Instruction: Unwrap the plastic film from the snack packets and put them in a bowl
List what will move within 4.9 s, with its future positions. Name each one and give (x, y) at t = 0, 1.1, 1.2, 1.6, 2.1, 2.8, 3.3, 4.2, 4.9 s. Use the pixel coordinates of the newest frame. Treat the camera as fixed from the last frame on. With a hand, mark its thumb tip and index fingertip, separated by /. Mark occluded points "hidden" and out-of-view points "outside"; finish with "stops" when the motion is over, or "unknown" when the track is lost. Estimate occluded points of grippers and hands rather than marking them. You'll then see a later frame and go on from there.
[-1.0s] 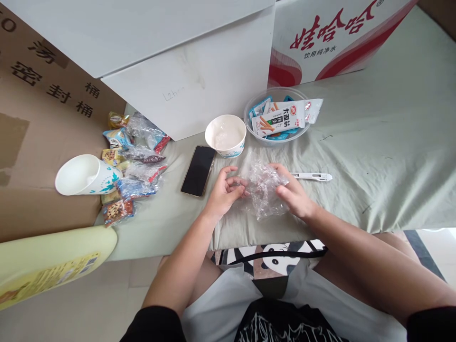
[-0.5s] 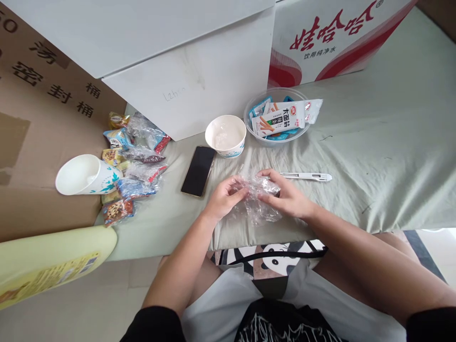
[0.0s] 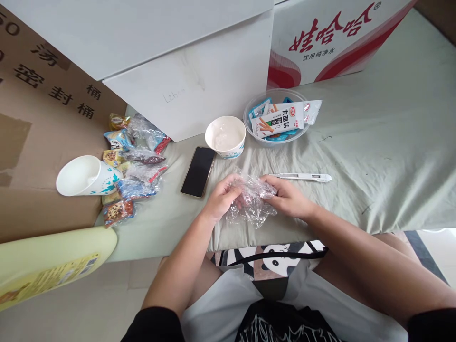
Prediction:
crumpled clear plastic film: (251, 199) (252, 202) (252, 202) (253, 202) (252, 201) (248, 197) (249, 200) (257, 182) (219, 124)
left hand: (248, 186)/(244, 184) (250, 188)/(249, 190) (251, 188)/(249, 190) (254, 190)/(249, 192) (250, 188)/(247, 190) (245, 184)/(242, 189) (244, 190)/(241, 176) (229, 181)/(227, 181) (218, 132)/(217, 127)
right hand: (260, 197)/(256, 194) (260, 200)/(258, 199) (261, 201)/(258, 199) (260, 201)/(256, 199) (260, 200)/(256, 197) (259, 197)/(259, 193) (261, 193)/(263, 195) (268, 184)/(271, 177) (269, 178)/(268, 182)

